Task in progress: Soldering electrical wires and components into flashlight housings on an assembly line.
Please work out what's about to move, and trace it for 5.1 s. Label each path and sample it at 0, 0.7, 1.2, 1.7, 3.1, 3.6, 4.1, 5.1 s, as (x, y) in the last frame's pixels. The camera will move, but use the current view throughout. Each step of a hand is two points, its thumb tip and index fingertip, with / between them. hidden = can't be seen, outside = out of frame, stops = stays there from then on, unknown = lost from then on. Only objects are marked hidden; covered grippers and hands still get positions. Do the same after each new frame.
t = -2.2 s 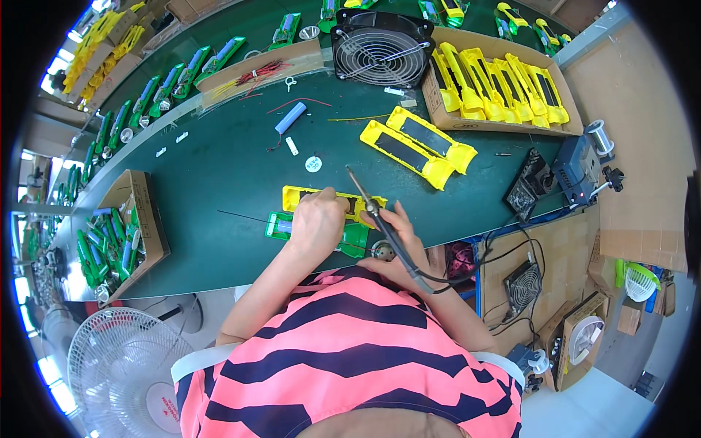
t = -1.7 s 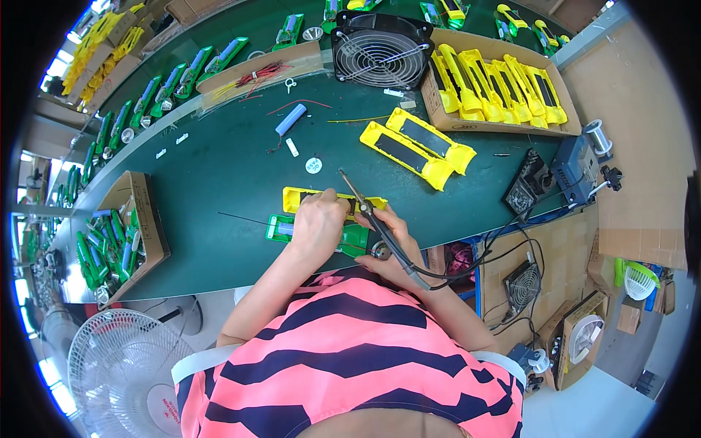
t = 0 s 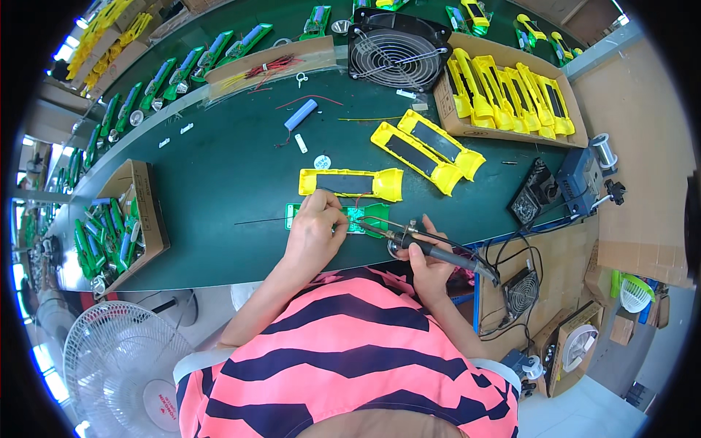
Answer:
soldering iron: (425, 247) (430, 255) (433, 257) (432, 247) (455, 213) (437, 190) (433, 159) (441, 197)
yellow flashlight housing with solar panel: (350, 183) (350, 183) (350, 183) (350, 183) (357, 189) (337, 196) outside outside
green flashlight housing with battery: (340, 218) (340, 218) (340, 218) (340, 218) (340, 218) (343, 218) outside (340, 4)
green flashlight housing with battery: (315, 22) (315, 22) (315, 22) (315, 22) (315, 22) (315, 22) (315, 22) (325, 228)
left hand: (340, 225)/(338, 223) (341, 227)/(341, 222) (296, 229)/(287, 233) (334, 238)/(343, 230) (329, 205)/(333, 187) (307, 237)/(291, 217) outside (330, 236)/(362, 200)
right hand: (407, 246)/(413, 232) (415, 252)/(421, 240) (417, 255)/(422, 245) (420, 249)/(425, 238) (449, 215)/(455, 200) (436, 206)/(435, 184) (440, 175)/(431, 153) (441, 214)/(437, 192)

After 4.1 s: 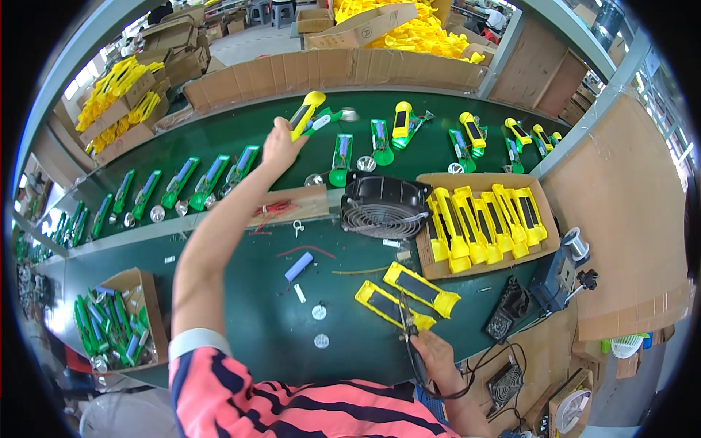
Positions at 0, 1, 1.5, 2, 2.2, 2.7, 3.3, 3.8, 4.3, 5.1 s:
soldering iron: (412, 339) (418, 366) (412, 373) (399, 394) (396, 385) (388, 383) (402, 389) (404, 383) (402, 380) (410, 381)
yellow flashlight housing with solar panel: (303, 116) (321, 181) stops
green flashlight housing with battery: (317, 124) (339, 213) stops
yellow flashlight housing with solar panel: (392, 307) (392, 307) (392, 307) (357, 370) (356, 367) (351, 365) (357, 369) (360, 369) (356, 365) (340, 363)
green flashlight housing with battery: (342, 159) (329, 381) (329, 391) (339, 397) (339, 397) (339, 397) (339, 397) (339, 397) (334, 397) (328, 391)
left hand: (302, 142)/(285, 129) (334, 399)/(357, 378) (368, 399)/(371, 396) (330, 382)/(331, 382) (324, 381)/(326, 381) (323, 380)/(324, 379) (321, 380)/(323, 378) (331, 382)/(332, 380) (356, 402)/(362, 397) (346, 382)/(348, 380)
right hand: (417, 349)/(410, 337) (418, 375)/(414, 365) (408, 378)/(410, 369) (391, 394)/(392, 386) (386, 386)/(386, 378) (376, 385)/(377, 377) (391, 397)/(398, 387) (391, 393)/(399, 378) (389, 389)/(397, 374) (400, 385)/(401, 377)

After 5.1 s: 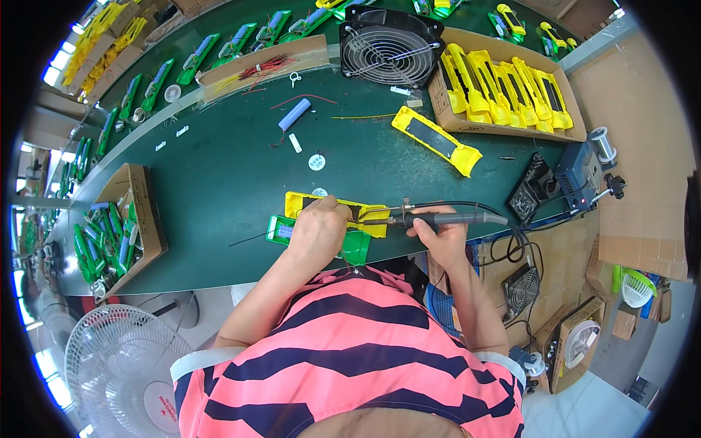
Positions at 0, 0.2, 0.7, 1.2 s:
soldering iron: (425, 219) (422, 220) (429, 236) (384, 237)
right hand: (412, 223)/(413, 212) (407, 224)/(410, 214) (414, 238)/(415, 225) (360, 274)/(377, 225)

